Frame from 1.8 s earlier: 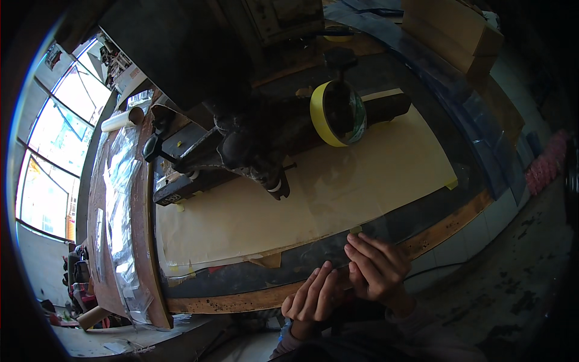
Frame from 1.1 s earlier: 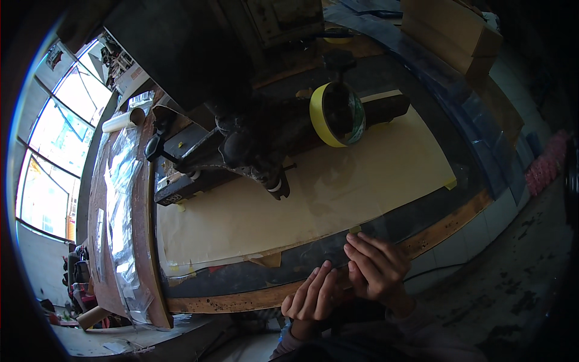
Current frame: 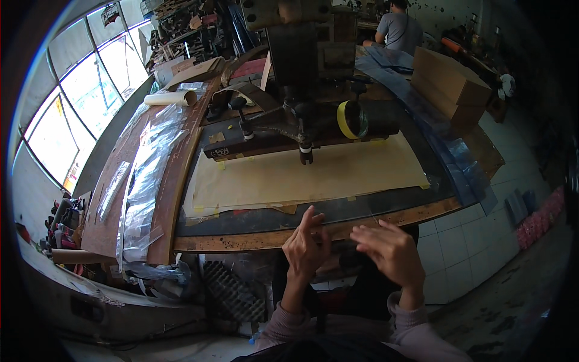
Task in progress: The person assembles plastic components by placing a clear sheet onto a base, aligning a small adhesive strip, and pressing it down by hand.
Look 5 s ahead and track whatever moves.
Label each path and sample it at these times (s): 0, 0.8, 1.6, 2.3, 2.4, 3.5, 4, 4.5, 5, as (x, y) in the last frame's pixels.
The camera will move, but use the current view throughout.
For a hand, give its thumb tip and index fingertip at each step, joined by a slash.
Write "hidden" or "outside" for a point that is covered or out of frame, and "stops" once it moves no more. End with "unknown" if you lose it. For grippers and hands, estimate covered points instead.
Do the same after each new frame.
clear plastic sheet: (339, 231) (338, 207) (349, 210) (341, 196) (341, 196) (338, 189) (340, 187) (340, 187) (347, 193)
left hand: (323, 227)/(310, 208) (330, 243)/(344, 233) (343, 240)/(339, 208) (339, 234)/(348, 217) (338, 233)/(346, 217) (330, 223)/(336, 207) (328, 222)/(335, 206) (329, 222)/(333, 207) (327, 230)/(337, 215)
right hand: (356, 249)/(352, 232) (347, 188)/(344, 175) (357, 222)/(352, 205) (353, 183)/(352, 174) (352, 181)/(352, 173) (337, 175)/(344, 163) (337, 169)/(344, 158) (338, 168)/(344, 157) (364, 222)/(366, 218)

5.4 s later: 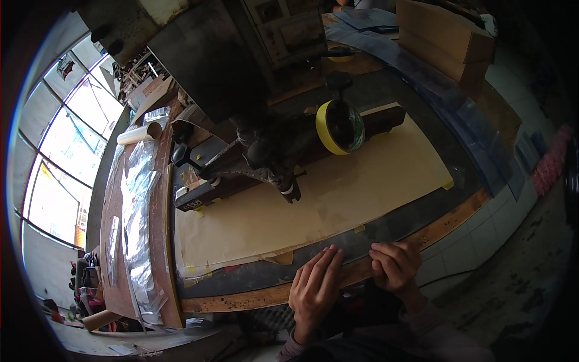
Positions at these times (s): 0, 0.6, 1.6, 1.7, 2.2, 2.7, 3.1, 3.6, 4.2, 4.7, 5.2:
clear plastic sheet: (346, 223) (347, 224) (348, 228) (349, 224) (347, 246) (356, 277) (358, 298) (358, 259) (295, 309) (321, 308) (356, 320)
thin clear film strip: hidden hidden hidden hidden (366, 284) (372, 301) (385, 313) (449, 325) (531, 251) hidden hidden
left hand: (331, 265)/(338, 253) (330, 269)/(337, 254) (332, 265)/(338, 251) (330, 264)/(337, 250) (329, 260)/(336, 248) (354, 296)/(366, 286) (340, 295)/(348, 281) (337, 237)/(331, 220) (277, 312)/(271, 306) (313, 308)/(310, 293) (363, 337)/(384, 312)
right hand: (372, 259)/(374, 254) (373, 261)/(373, 255) (380, 270)/(382, 259) (399, 269)/(408, 257) (380, 279)/(382, 274) (385, 290)/(382, 288) (403, 321)/(403, 317) (456, 304)/(456, 301) (533, 230)/(538, 227) (362, 322)/(360, 319) (366, 360)/(363, 355)

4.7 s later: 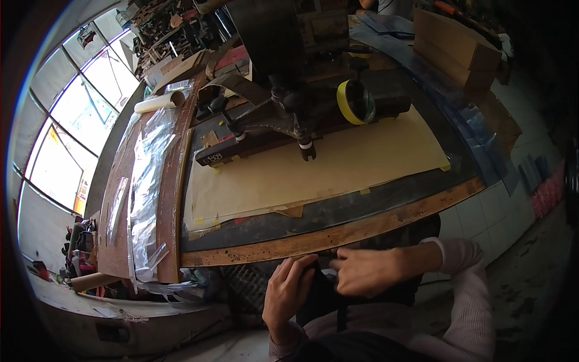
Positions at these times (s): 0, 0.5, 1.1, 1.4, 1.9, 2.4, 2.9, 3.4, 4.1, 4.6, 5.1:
clear plastic sheet: (321, 271) (354, 286) (374, 278) (369, 282) (347, 217) (344, 192) (342, 180) (340, 178) (340, 178) (342, 180) (345, 179)
left hand: (313, 271)/(312, 254) (359, 305)/(382, 280) (366, 274)/(387, 256) (383, 273)/(406, 262) (341, 225)/(344, 195) (323, 212)/(328, 181) (329, 209)/(328, 182) (332, 210)/(332, 187) (332, 212)/(332, 189) (332, 216)/(335, 192) (334, 219)/(336, 194)
right hand: (359, 291)/(357, 288) (362, 330)/(359, 325) (375, 344)/(374, 340) (368, 345)/(369, 340) (353, 261)/(352, 223) (344, 224)/(358, 185) (344, 212)/(356, 175) unknown

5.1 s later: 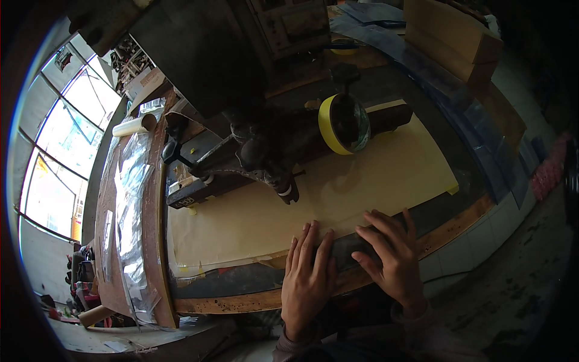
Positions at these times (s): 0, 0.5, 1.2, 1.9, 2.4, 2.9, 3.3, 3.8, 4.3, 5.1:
clear plastic sheet: (339, 213) (338, 213) (339, 213) (346, 239) (346, 225) (353, 222) (354, 221) (363, 253) (358, 241) (354, 210)
left hand: (329, 258)/(329, 232) (332, 258)/(331, 232) (326, 256)/(329, 230) (319, 249)/(327, 222) (336, 260)/(351, 246) (335, 238)/(335, 211) (332, 222)/(341, 187) (344, 250)/(341, 223) (356, 262)/(339, 222) (337, 218)/(334, 189)
right hand: (349, 256)/(359, 227) (360, 247)/(363, 240) (359, 248)/(365, 240) (360, 318)/(364, 288) (363, 196)/(360, 175) (363, 202)/(361, 187) (364, 207)/(358, 192) (380, 244)/(378, 230) (369, 231)/(375, 213) (367, 198)/(368, 180)

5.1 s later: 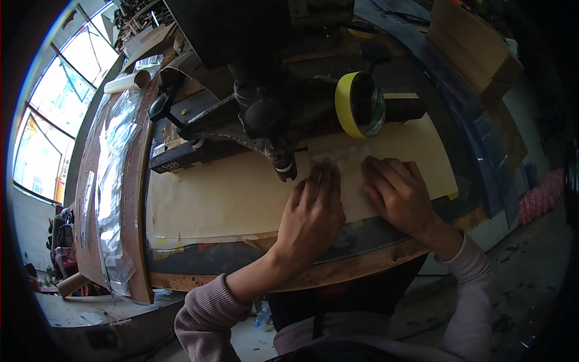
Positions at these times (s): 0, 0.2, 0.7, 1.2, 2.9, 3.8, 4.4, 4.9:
clear plastic sheet: (351, 197) (351, 196) (349, 192) (347, 187) stops
left hand: (331, 203)/(333, 172) (332, 204)/(334, 173) (330, 199)/(329, 165) (328, 196)/(323, 157) (316, 191)/(326, 154) (313, 184)/(323, 149) stops
right hand: (366, 188)/(369, 168) (367, 186)/(370, 167) (367, 174)/(367, 160) (364, 163)/(360, 148) (355, 168)/(357, 149) (355, 166)/(356, 145) (356, 167)/(356, 143) (357, 166)/(357, 153)

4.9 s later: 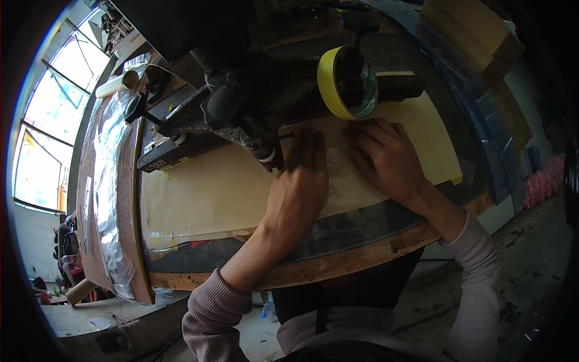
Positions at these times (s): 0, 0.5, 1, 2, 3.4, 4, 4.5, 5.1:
left hand: (307, 168)/(314, 133) (308, 169)/(314, 134) (310, 172)/(317, 136) (312, 173)/(314, 141) (332, 193)/(333, 164) (324, 178)/(324, 149) stops
right hand: (352, 150)/(352, 136) (352, 152)/(351, 137) (352, 153)/(353, 140) (355, 151)/(356, 142) (361, 164)/(359, 153) (355, 161)/(350, 137) stops

